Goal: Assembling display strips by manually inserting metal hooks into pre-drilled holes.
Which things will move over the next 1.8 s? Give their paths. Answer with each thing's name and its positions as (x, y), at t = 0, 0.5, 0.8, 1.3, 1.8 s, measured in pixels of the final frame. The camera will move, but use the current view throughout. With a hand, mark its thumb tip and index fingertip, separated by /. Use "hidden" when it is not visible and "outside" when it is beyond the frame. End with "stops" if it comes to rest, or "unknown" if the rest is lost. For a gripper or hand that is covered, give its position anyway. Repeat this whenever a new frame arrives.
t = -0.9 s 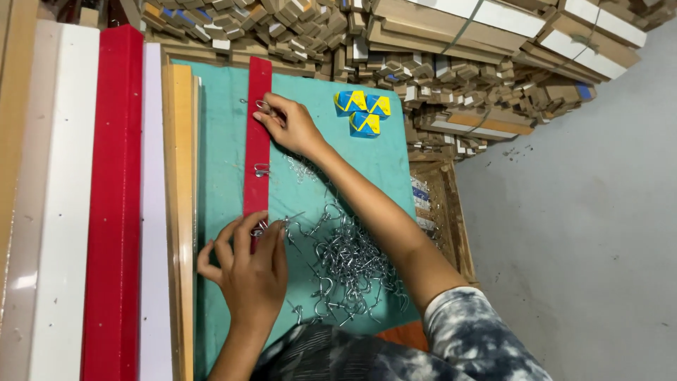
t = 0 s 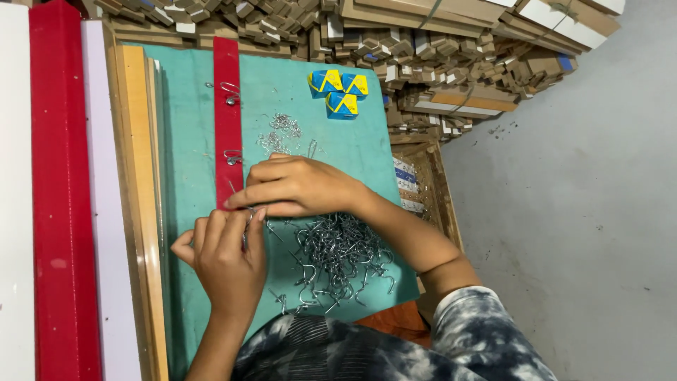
metal hook: (250, 212) (261, 53) (238, 31) (236, 32) (233, 29)
left hand: (259, 210)/(253, 226) (277, 219)/(241, 183) (278, 220)/(242, 185) (274, 220)/(242, 186) (270, 222)/(249, 193)
right hand: (257, 213)/(232, 200) (248, 60)/(255, 63) (234, 40)/(241, 46) (231, 43)/(239, 42) (227, 48)/(234, 45)

